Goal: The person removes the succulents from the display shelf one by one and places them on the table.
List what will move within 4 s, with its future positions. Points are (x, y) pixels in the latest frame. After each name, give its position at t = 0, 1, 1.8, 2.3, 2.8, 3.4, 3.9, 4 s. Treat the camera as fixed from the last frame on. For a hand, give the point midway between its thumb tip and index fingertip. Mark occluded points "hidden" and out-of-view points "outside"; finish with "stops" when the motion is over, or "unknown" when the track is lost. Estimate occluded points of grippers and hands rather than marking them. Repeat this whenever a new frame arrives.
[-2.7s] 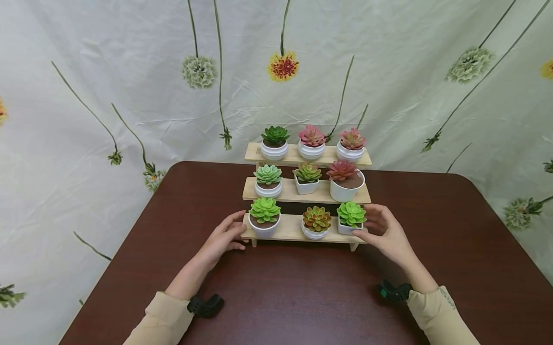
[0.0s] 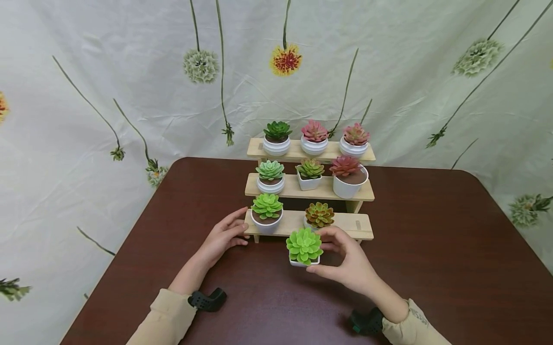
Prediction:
bright green succulent in square white pot: (304, 248) (277, 268) (269, 269) stops
right hand: (300, 250) (273, 269) (265, 270) (287, 243) (314, 219) (315, 218) (310, 219) (310, 219)

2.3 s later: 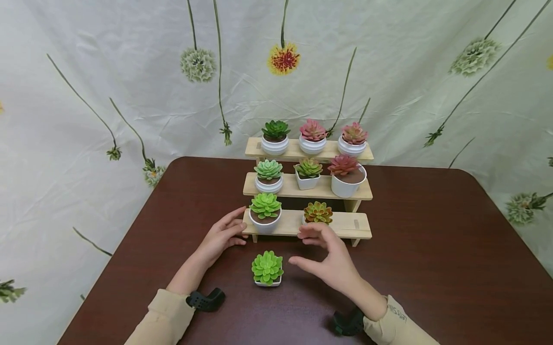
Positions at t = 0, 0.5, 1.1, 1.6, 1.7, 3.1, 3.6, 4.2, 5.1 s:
orange-green succulent in ribbed white pot: (318, 215) (318, 215) (318, 215) (317, 218) (317, 218) (341, 208) (369, 194) (393, 189) (388, 203)
right hand: (285, 243) (313, 219) (313, 217) (309, 218) (308, 218) (329, 211) (356, 198) (380, 192) (378, 205)

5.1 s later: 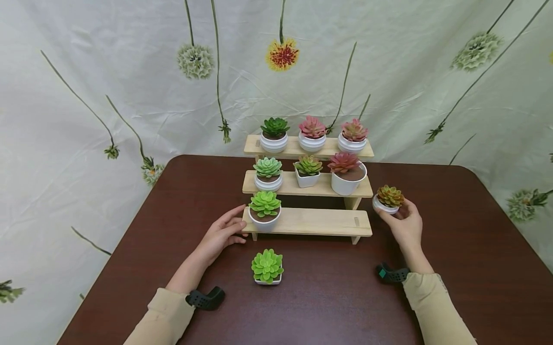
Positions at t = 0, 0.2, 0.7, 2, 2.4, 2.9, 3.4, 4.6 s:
right hand: (378, 202) (376, 204) (375, 206) (385, 183) (359, 187) (329, 193) (298, 201) (257, 212)

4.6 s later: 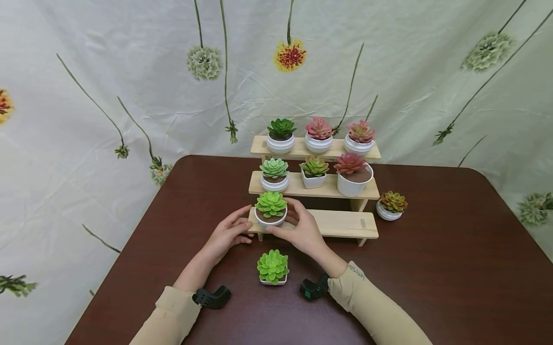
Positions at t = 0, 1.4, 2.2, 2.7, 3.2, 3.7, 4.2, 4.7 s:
bright green succulent in round white pot: (271, 210) (311, 217) (342, 223) (366, 222) (393, 223) (404, 223) (401, 227) (400, 228)
right hand: (263, 212) (303, 221) (332, 226) (356, 227) (381, 226) (392, 226) (393, 230) (390, 231)

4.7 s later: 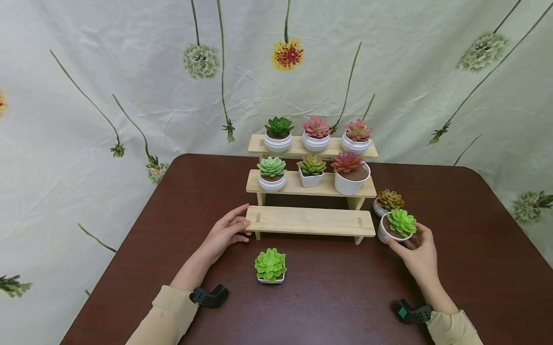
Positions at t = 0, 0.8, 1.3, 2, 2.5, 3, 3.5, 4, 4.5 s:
dark red succulent in wide white pot: (351, 172) (351, 172) (351, 172) (351, 172) (351, 172) (351, 172) (351, 172) (351, 176) (352, 189)
right hand: (387, 229) (388, 225) (395, 213) (381, 189) (360, 183) (347, 179) (343, 177) (344, 181) (344, 195)

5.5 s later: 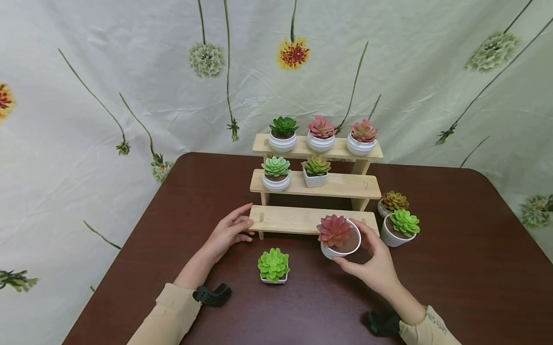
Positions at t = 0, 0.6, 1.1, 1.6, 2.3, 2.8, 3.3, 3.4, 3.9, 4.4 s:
dark red succulent in wide white pot: (339, 237) (320, 261) (314, 268) stops
right hand: (331, 239) (313, 262) (307, 270) (304, 271) (306, 269) (315, 241) (319, 207) (319, 200) (315, 178) (305, 171)

